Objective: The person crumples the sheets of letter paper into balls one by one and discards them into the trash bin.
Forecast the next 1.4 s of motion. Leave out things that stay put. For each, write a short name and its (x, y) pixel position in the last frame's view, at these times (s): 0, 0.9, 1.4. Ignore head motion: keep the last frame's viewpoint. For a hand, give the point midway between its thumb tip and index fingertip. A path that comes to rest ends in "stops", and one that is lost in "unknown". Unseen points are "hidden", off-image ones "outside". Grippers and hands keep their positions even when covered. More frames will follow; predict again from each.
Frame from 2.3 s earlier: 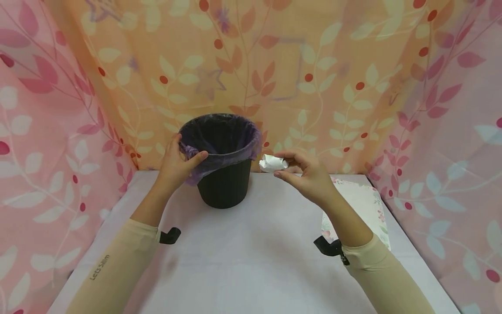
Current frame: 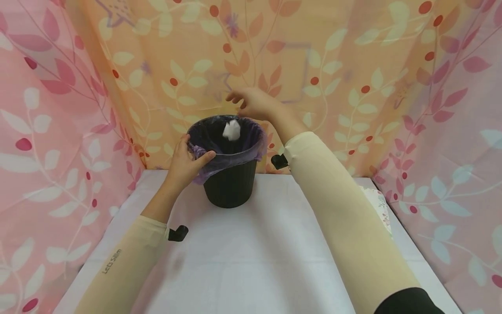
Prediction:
right hand: (230, 105) (247, 118) (262, 128)

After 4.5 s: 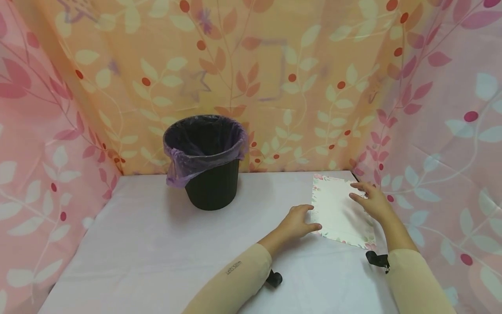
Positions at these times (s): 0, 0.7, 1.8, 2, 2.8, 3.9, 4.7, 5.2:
floral-bordered letter paper: (342, 210) (335, 208) (305, 218) (300, 220) (272, 231) (266, 231) (268, 227) (269, 222)
left hand: (318, 219) (317, 226) (286, 240) (277, 243) (251, 243) (241, 246) (244, 236) (245, 223)
right hand: (351, 190) (353, 205) (326, 216) (320, 218) (293, 227) (284, 233) (283, 231) (283, 220)

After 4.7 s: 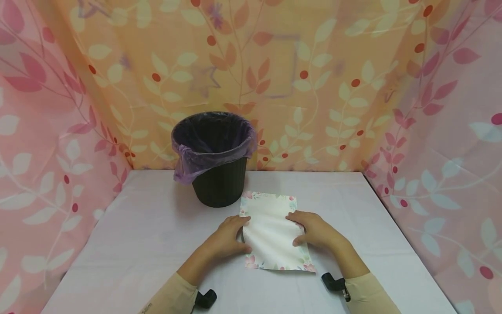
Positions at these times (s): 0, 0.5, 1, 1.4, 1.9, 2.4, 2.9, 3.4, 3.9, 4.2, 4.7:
floral-bordered letter paper: (274, 231) (275, 228) (273, 222) (274, 231) (271, 241) (264, 218) (258, 200) (260, 199) (264, 206) (267, 208) (268, 225)
left hand: (249, 235) (251, 222) (246, 209) (251, 213) (254, 224) (245, 219) (235, 206) (244, 211) (256, 219) (248, 205) (259, 213)
right hand: (289, 232) (290, 221) (285, 220) (279, 227) (271, 233) (277, 216) (264, 215) (263, 213) (263, 211) (271, 211) (272, 219)

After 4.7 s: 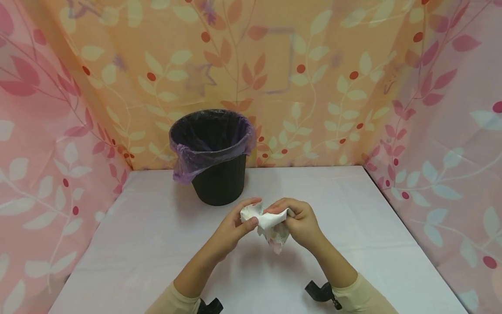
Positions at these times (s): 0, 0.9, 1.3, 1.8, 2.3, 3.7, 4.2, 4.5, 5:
floral-bordered letter paper: (268, 222) (256, 211) (257, 214) (256, 222) (266, 216) (255, 217) (257, 217) (265, 212) (259, 215)
left hand: (259, 211) (254, 218) (252, 214) (253, 218) (259, 223) (245, 214) (249, 214) (259, 217) (254, 220)
right hand: (272, 216) (261, 211) (259, 217) (263, 222) (273, 215) (255, 217) (259, 217) (267, 215) (262, 218)

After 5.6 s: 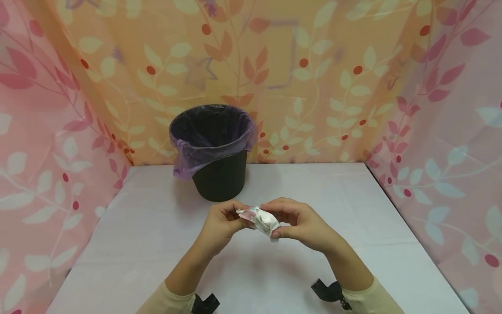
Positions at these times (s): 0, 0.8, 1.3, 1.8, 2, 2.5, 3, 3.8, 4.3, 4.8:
floral-bordered letter paper: (261, 220) (268, 207) (272, 218) (258, 219) (256, 217) (270, 214) (264, 217) (265, 219) (263, 219) (254, 219)
left hand: (253, 219) (260, 213) (266, 222) (254, 217) (252, 214) (263, 217) (257, 215) (263, 225) (264, 226) (258, 224)
right hand: (265, 223) (272, 205) (273, 210) (263, 211) (259, 213) (266, 217) (263, 220) (267, 218) (264, 222) (260, 222)

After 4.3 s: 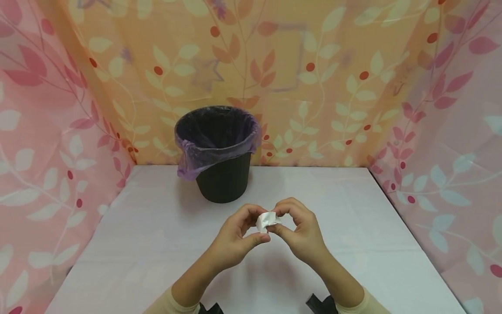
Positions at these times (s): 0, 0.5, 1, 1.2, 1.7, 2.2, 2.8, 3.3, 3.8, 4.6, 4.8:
left hand: (268, 228) (262, 226) (263, 224) (260, 224) (262, 225) (268, 227) (265, 227) (263, 220) (265, 228) (269, 220) (265, 216)
right hand: (268, 225) (265, 225) (268, 221) (267, 220) (263, 223) (270, 220) (268, 221) (265, 219) (274, 213) (267, 216) (266, 215)

